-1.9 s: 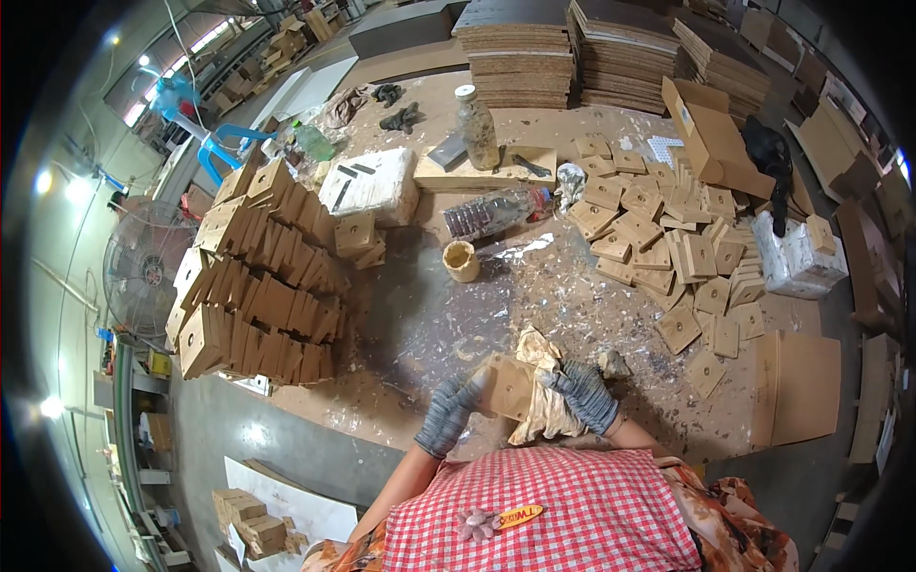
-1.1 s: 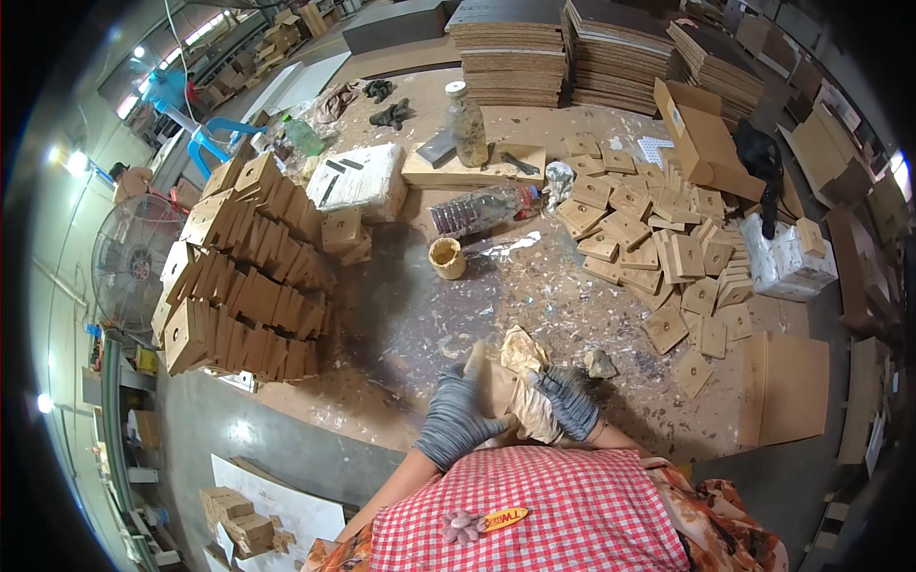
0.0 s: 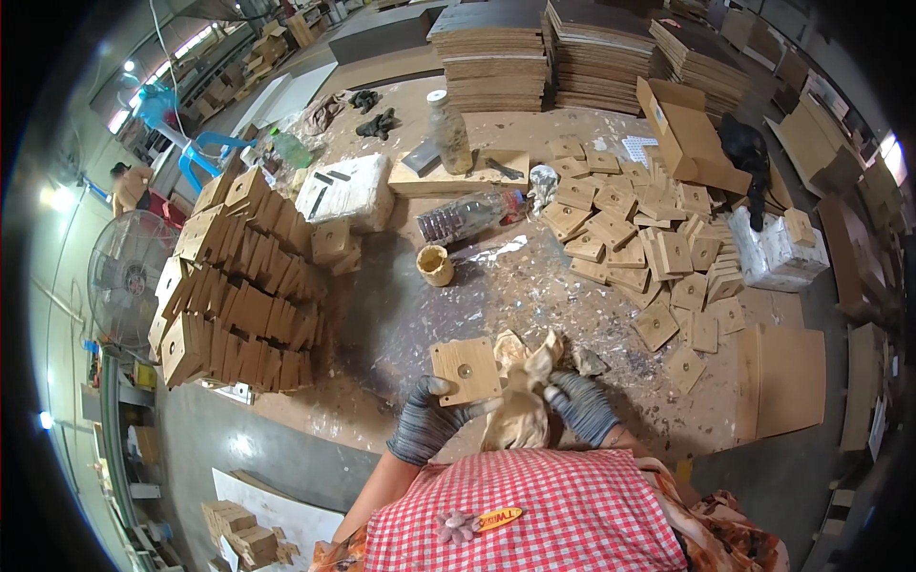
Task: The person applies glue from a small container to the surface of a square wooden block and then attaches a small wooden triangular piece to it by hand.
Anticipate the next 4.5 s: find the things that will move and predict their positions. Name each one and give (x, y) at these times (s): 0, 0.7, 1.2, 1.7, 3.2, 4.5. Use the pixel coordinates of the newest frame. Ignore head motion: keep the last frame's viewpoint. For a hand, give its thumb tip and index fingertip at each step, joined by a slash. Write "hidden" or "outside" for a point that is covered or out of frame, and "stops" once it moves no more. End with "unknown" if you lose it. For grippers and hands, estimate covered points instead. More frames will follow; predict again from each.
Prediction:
square wooden block with holes: (467, 370) (496, 378) (507, 388) (493, 382) (505, 383) (514, 390)
stained cream rag: (521, 392) (503, 402) stops
small worn sandpaper piece: (588, 362) (589, 364) (563, 342) (512, 368) (547, 350) (523, 355)
left hand: (451, 382)/(480, 357) (487, 382)/(495, 381) (504, 396)/(506, 380) (506, 396)/(501, 384) (507, 393)/(501, 379) (514, 398)/(508, 380)
right hand: (552, 391)/(554, 383) (589, 370)/(601, 353) (578, 355)/(570, 330) (515, 393)/(511, 360) (567, 359)/(551, 339) (532, 373)/(538, 340)

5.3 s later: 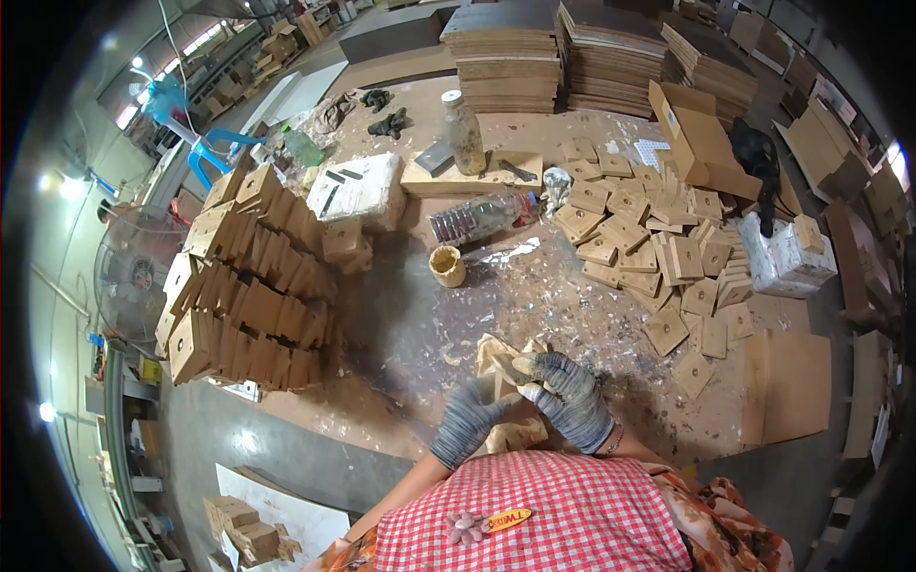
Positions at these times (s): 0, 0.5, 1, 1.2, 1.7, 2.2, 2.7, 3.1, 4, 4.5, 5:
square wooden block with holes: (507, 386) (509, 384) (512, 382) (510, 378) (497, 363) (499, 359) (517, 384) (493, 382) (516, 370) (479, 381) (476, 379)
small worn sandpaper piece: (512, 369) (527, 360) (546, 354) (543, 360) (520, 389) (535, 376) (541, 360) (505, 378) (539, 350) (570, 339) (565, 342)
left hand: (518, 397)/(514, 383) (509, 394)/(505, 380) (505, 389)/(502, 377) (499, 383)/(499, 370) (487, 370)/(488, 355) (489, 368)/(489, 349) (510, 395)/(500, 371) (509, 399)/(486, 356) (519, 394)/(485, 341) (428, 358)/(497, 354) (424, 357)/(500, 351)
right hand: (527, 389)/(524, 366) (544, 383)/(538, 363) (563, 377)/(563, 353) (553, 385)/(552, 360) (535, 410)/(527, 392) (549, 401)/(544, 382) (559, 381)/(560, 359) (525, 402)/(515, 381) (560, 365)/(552, 352) (589, 352)/(582, 343) (589, 357)/(583, 346)

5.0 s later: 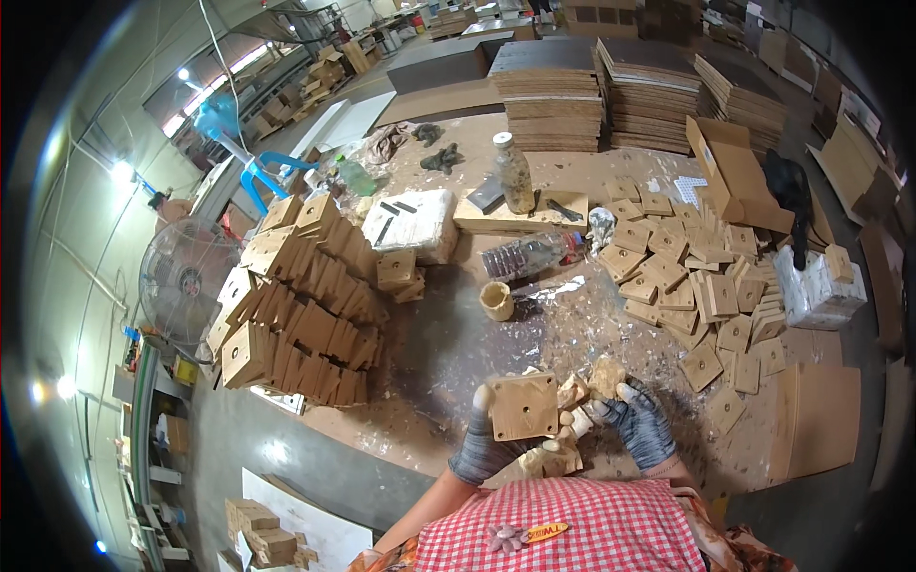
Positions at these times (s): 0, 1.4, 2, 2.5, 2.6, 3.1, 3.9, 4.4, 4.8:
square wooden block with holes: (522, 406) (477, 384) (393, 269) stops
small worn sandpaper piece: (605, 376) (606, 384) (614, 386) (585, 408) (589, 407) (630, 398) (639, 377) (626, 376) (587, 380)
square wooden block with holes: (640, 289) (640, 289) (640, 289) (640, 289) (640, 289) (639, 295) (615, 319) (594, 373) (576, 388)
left hand: (474, 383)/(544, 382) (456, 382)/(471, 377) (379, 263)/(388, 262) (448, 272)/(447, 261) (498, 275)/(503, 264) (638, 310)/(632, 288) (589, 314)/(592, 318) (597, 394)/(587, 383) (584, 407)/(579, 394)
right hand: (627, 391)/(622, 381) (625, 393)/(616, 382) (632, 396)/(624, 384) (606, 413)/(595, 408) (607, 414)/(595, 409) (646, 405)/(633, 401) (657, 390)/(639, 373) (635, 399)/(632, 373) (595, 406)/(589, 384)

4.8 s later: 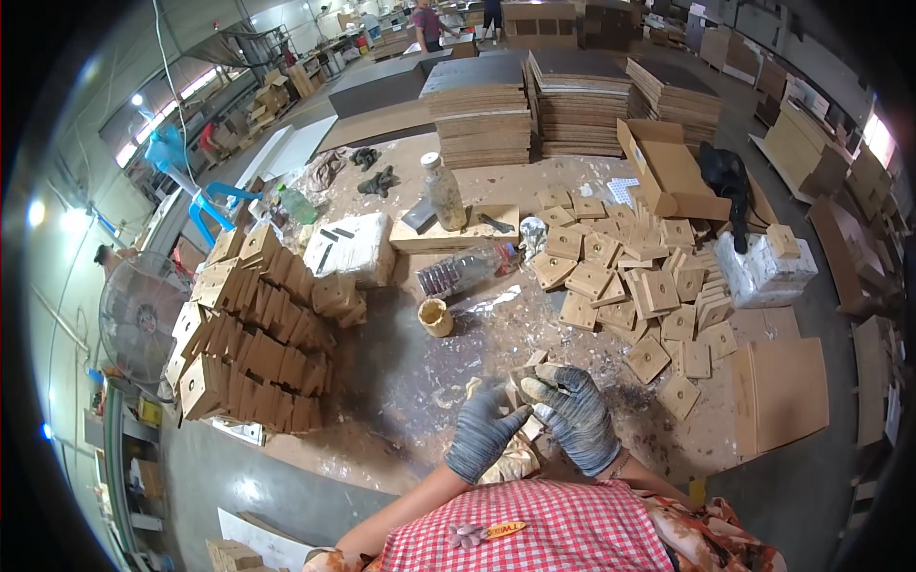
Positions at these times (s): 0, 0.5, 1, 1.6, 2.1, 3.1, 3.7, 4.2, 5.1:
small worn sandpaper piece: (525, 383) (558, 355) (553, 374) (527, 414) (552, 382) (515, 411) (532, 399) (563, 362) (529, 393)
square wooden block with holes: (518, 393) (527, 396) (516, 384) (507, 379) (505, 380) (509, 371) (508, 372) (513, 380) (489, 395)
left hand: (529, 410)/(523, 399) (519, 414)/(517, 395) (511, 400)/(513, 388) (508, 390)/(514, 382) (506, 384)/(515, 382) (507, 380)/(510, 388) (506, 380)/(511, 390) (503, 392)/(508, 381) (468, 396)/(487, 387)
right hand: (537, 407)/(527, 387) (572, 376)/(568, 353) (566, 394)/(561, 371) (542, 434)/(534, 417) (564, 397)/(564, 384) (535, 432)/(519, 415) (544, 425)/(534, 406) (574, 383)/(574, 359) (546, 417)/(544, 394)

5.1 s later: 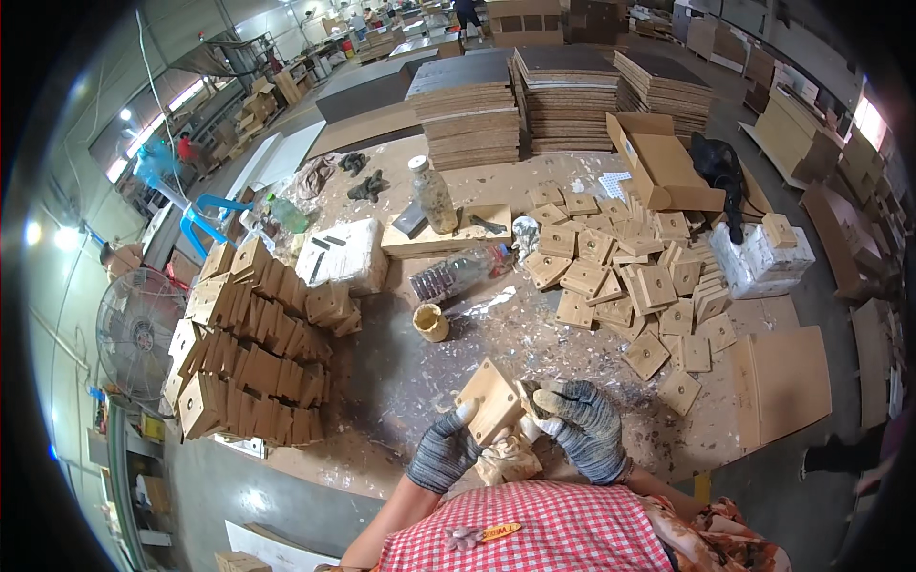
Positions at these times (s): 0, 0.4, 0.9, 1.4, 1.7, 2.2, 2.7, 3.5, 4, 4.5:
small worn sandpaper piece: (528, 398) (548, 383) (537, 400) (511, 405) (516, 402) (512, 406) (521, 399) (552, 380) (512, 405) (549, 397)
square wooden block with holes: (488, 400) (491, 420) (498, 422) (500, 420) (504, 420) (506, 419) (509, 418) (509, 391) (498, 384) (478, 384)
left hand: (466, 403)/(486, 392) (478, 417)/(487, 397) (492, 425)/(494, 403) (515, 433)/(507, 411) (517, 433)/(510, 408) (517, 435)/(511, 411) (517, 436)/(517, 407) (493, 390)/(504, 391) (487, 386)/(505, 393) (467, 387)/(489, 400)
right hand: (547, 421)/(544, 399) (567, 404)/(566, 376) (560, 417)/(557, 392) (543, 427)/(529, 406) (547, 422)/(532, 401) (542, 428)/(532, 404) (543, 420)/(532, 396) (566, 402)/(570, 374) (533, 425)/(524, 411) (559, 409)/(547, 395)

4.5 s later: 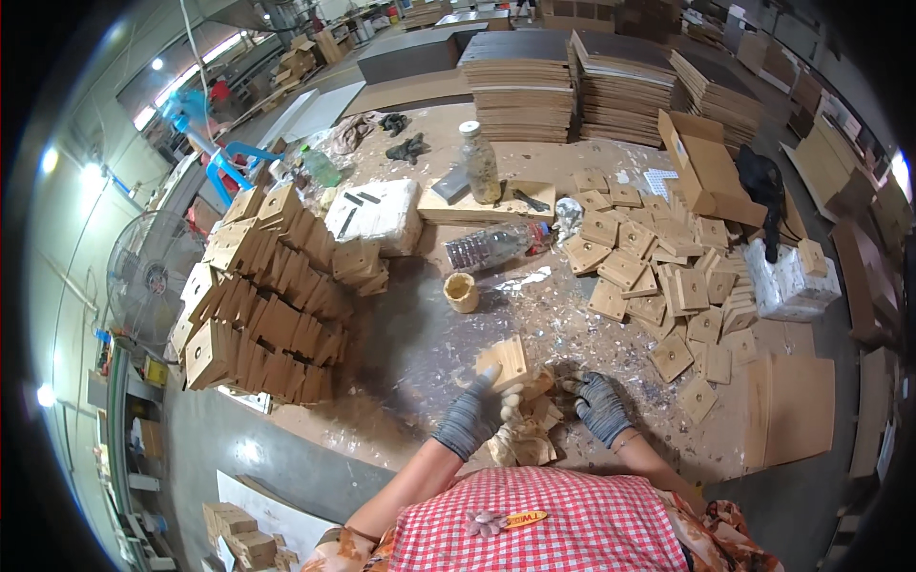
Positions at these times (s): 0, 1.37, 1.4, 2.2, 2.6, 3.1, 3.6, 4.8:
square wooden block with holes: (502, 363) (530, 399) (527, 399) (530, 393) (532, 394) (528, 394) (531, 392) (525, 385)
glue-coated spatula: hidden (460, 296) (455, 296) (482, 287) (473, 287) (488, 278) (478, 293) (581, 385)
left hand: (492, 365)/(511, 381) (530, 411)/(528, 384) (528, 412)/(525, 387) (528, 409)/(523, 387) (525, 412)/(523, 386) (525, 411)/(521, 389) (527, 409)/(519, 393) (528, 411)/(544, 368)
right hand: (577, 399)/(566, 383) (457, 296)/(462, 294) (454, 294)/(460, 293) (498, 298)/(497, 287) (485, 272)/(485, 282) (501, 271)/(502, 276) (495, 304)/(491, 297) (611, 383)/(603, 371)

